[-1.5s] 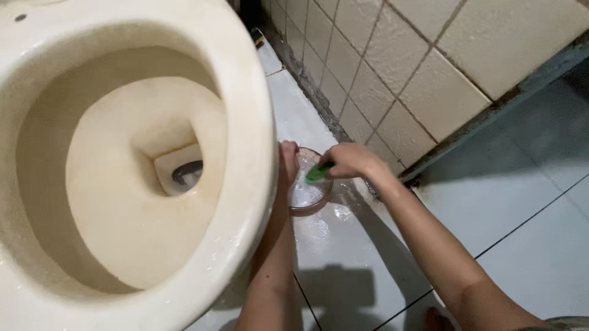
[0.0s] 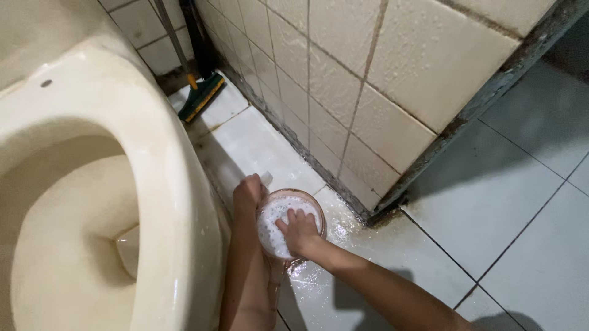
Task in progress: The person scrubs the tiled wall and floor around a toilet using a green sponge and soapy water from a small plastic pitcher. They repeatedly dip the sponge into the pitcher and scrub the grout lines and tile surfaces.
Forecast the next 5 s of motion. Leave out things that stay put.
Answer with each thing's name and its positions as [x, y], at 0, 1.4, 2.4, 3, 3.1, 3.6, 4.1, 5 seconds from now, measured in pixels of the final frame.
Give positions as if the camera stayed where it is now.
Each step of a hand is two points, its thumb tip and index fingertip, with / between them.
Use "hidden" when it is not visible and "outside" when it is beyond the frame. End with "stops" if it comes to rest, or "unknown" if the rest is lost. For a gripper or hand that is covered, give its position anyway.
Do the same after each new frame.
green scrub brush with white bristles: hidden [303, 201] [280, 190] [296, 182] [295, 184] [311, 178] [307, 148] outside
small white soap piece: [266, 178] hidden hidden hidden hidden [276, 168] [268, 126] [246, 8]
left hand: [262, 186]/[256, 180] [299, 212]/[298, 207] [269, 182]/[282, 176] [271, 175]/[273, 172] [283, 176]/[272, 169] [282, 169]/[275, 160] [280, 125]/[278, 120] [263, 15]/[246, 5]
right hand: [293, 249]/[280, 221] [311, 210]/[310, 205] [286, 203]/[281, 181] [309, 181]/[304, 173] [308, 182]/[296, 180] [316, 195]/[316, 175] [334, 178]/[328, 171] [321, 1]/outside

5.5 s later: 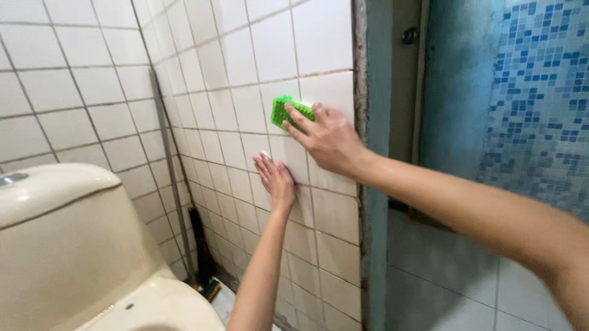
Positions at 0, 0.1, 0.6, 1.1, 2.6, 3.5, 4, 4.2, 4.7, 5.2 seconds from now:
green scrub brush with white bristles: [292, 113] [281, 99] [287, 88] [282, 99] [244, 137] [219, 218] [212, 208] [246, 286] [252, 293] [261, 296]
small white soap piece: [265, 154] [267, 156] [231, 150] [232, 141] hidden hidden hidden hidden [218, 259] hidden
left hand: [279, 164]/[259, 156] [277, 164]/[259, 154] [235, 149]/[226, 143] [238, 143]/[231, 139] [251, 225]/[253, 219] [220, 231]/[223, 236] [236, 263]/[235, 268] [235, 271]/[233, 272] [234, 277]/[233, 273] [235, 277]/[233, 275]
right hand: [311, 137]/[289, 121] [299, 124]/[276, 109] [305, 109]/[276, 100] [303, 130]/[279, 114] [261, 154]/[246, 141] [219, 220]/[216, 213] [217, 222]/[214, 213] [250, 294]/[248, 287] [258, 306]/[257, 301] [267, 316]/[268, 309]

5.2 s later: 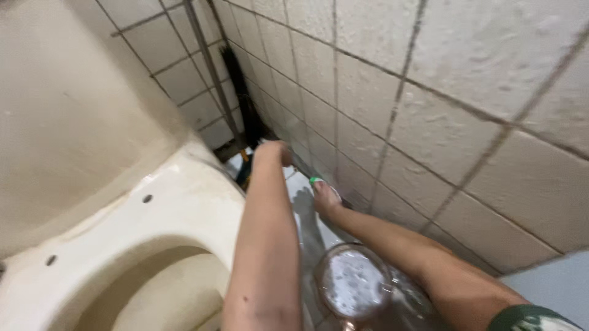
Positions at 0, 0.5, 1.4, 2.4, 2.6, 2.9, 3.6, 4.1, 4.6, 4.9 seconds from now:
green scrub brush with white bristles: [316, 182] [315, 160] [277, 151] [273, 138] [272, 136] [283, 145] [290, 148] [300, 175] [258, 83] [264, 44]
left hand: [284, 164]/[282, 159] [290, 168]/[284, 161] [268, 165]/[264, 160] [274, 148]/[270, 143] [270, 148]/[266, 143] [272, 151]/[270, 149] [280, 155]/[278, 153] [276, 158]/[273, 154] [264, 132]/[261, 133] [266, 94]/[261, 101]
right hand: [323, 204]/[324, 196] [320, 181]/[311, 159] [288, 167]/[287, 162] [279, 157]/[280, 148] [282, 146]/[279, 136] [286, 154]/[282, 145] [290, 161]/[291, 154] [303, 188]/[304, 186] [267, 115]/[267, 109] [274, 77]/[266, 64]

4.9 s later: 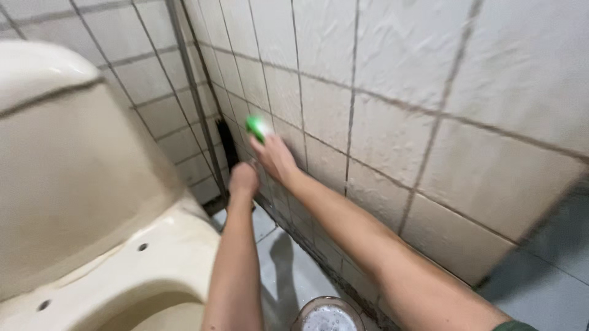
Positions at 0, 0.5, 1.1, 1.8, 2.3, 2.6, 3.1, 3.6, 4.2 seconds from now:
green scrub brush with white bristles: [258, 129] [260, 35] outside [310, 146] [348, 326] outside outside outside outside
left hand: [256, 166]/[253, 171] [261, 150]/[263, 161] [260, 111]/[268, 134] [290, 151]/[294, 177] [301, 252]/[296, 268] outside outside [317, 329]/[313, 329] [315, 327]/[311, 329]
right hand: [264, 154]/[258, 143] [279, 86]/[267, 64] [291, 23]/outside [335, 176]/[312, 163] [357, 321]/[348, 304] outside outside outside outside/[339, 328]

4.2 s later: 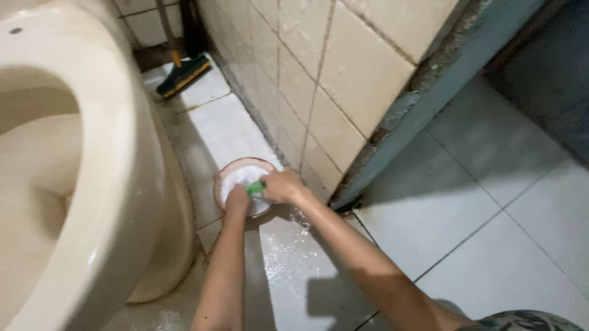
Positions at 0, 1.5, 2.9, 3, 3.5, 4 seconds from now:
green scrub brush with white bristles: [256, 188] [270, 93] [270, 158] [277, 175] [260, 126] [256, 99]
left hand: [247, 189]/[244, 191] [292, 160]/[294, 155] [267, 174]/[269, 175] [260, 166]/[262, 169] [257, 150]/[260, 161] [247, 156]/[251, 159]
right hand: [267, 193]/[261, 182] [287, 143]/[273, 123] [281, 187]/[280, 176] [288, 201]/[281, 185] [262, 152]/[263, 134] [275, 129]/[251, 112]

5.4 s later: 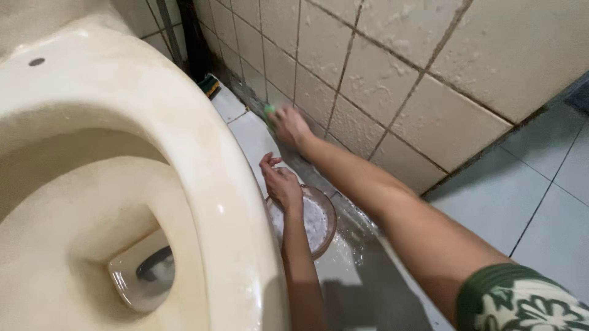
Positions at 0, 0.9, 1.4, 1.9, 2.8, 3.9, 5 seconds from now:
green scrub brush with white bristles: [271, 114] outside outside hidden outside hidden [397, 43]
small white soap piece: hidden [311, 132] [379, 50] [401, 1] [443, 21] outside hidden
left hand: [280, 171]/[270, 154] [307, 118]/[314, 122] [380, 33]/[384, 51] outside [455, 11]/outside outside [361, 76]/[327, 45]
right hand: [287, 135]/[280, 125] [365, 55]/[326, 27] outside unknown

